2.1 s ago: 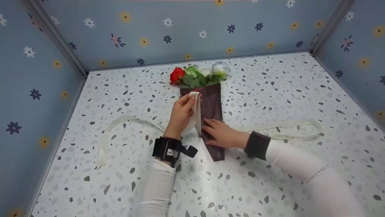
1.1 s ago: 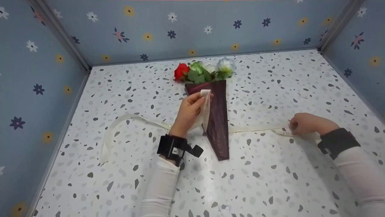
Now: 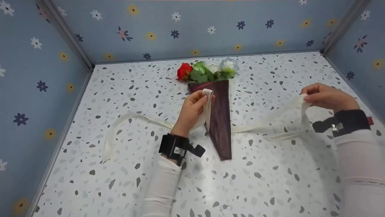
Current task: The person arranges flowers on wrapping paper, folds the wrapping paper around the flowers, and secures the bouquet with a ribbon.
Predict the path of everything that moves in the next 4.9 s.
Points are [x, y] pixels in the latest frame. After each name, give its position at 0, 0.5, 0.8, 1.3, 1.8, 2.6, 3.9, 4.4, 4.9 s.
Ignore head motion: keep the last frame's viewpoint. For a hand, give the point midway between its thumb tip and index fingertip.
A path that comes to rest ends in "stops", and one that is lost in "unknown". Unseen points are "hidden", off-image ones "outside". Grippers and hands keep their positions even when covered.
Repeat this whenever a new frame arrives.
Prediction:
cream printed ribbon: [208, 116] [208, 116] [208, 116] [208, 115] [208, 116] [208, 116] [213, 117] [215, 117] [219, 119]
left hand: [206, 92] [206, 93] [207, 92] [206, 92] [207, 93] [209, 94] [189, 98] [172, 67] [206, 89]
right hand: [296, 97] [243, 73] [219, 78] [194, 98] unknown

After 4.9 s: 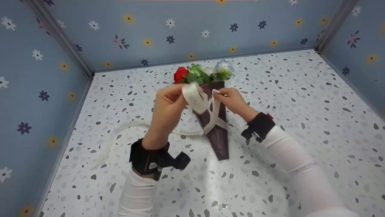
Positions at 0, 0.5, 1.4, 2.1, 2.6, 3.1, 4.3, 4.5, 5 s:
cream printed ribbon: [214, 119] [209, 122] [207, 122] [206, 126] [208, 120] [215, 112] [220, 112] stops
left hand: [197, 91] [247, 138] [207, 98] [208, 99] [209, 100] [208, 99] [206, 101] [206, 101] [195, 103]
right hand: [210, 93] [211, 89] [209, 95] [206, 130] [208, 116] [216, 106] [227, 88] [227, 87] [238, 90]

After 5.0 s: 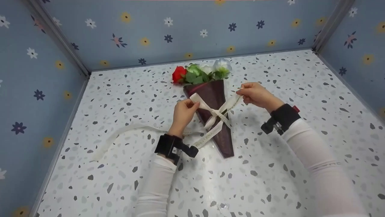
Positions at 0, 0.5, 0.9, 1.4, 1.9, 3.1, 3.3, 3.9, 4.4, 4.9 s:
cream printed ribbon: [217, 113] [218, 114] [219, 111] [220, 108] [216, 107] [213, 109] [213, 108] [207, 109] [213, 108] [213, 108]
flower bouquet in maroon wrapping paper: [209, 98] [209, 98] [208, 93] [208, 88] [207, 85] stops
left hand: [194, 103] [190, 109] [186, 111] [181, 108] [172, 107] [173, 95] [175, 97] [178, 100] [180, 103] [174, 97]
right hand: [236, 90] [247, 98] [254, 98] [257, 98] [256, 100] [231, 79] [219, 94] [203, 117] [217, 129] [226, 115]

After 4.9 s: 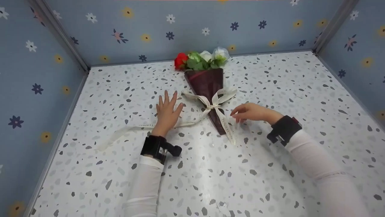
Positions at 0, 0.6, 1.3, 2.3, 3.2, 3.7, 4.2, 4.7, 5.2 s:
left hand: [175, 95] [162, 95] [162, 97] [163, 99] unknown
right hand: [227, 114] [234, 85] [235, 86] [233, 90] stops

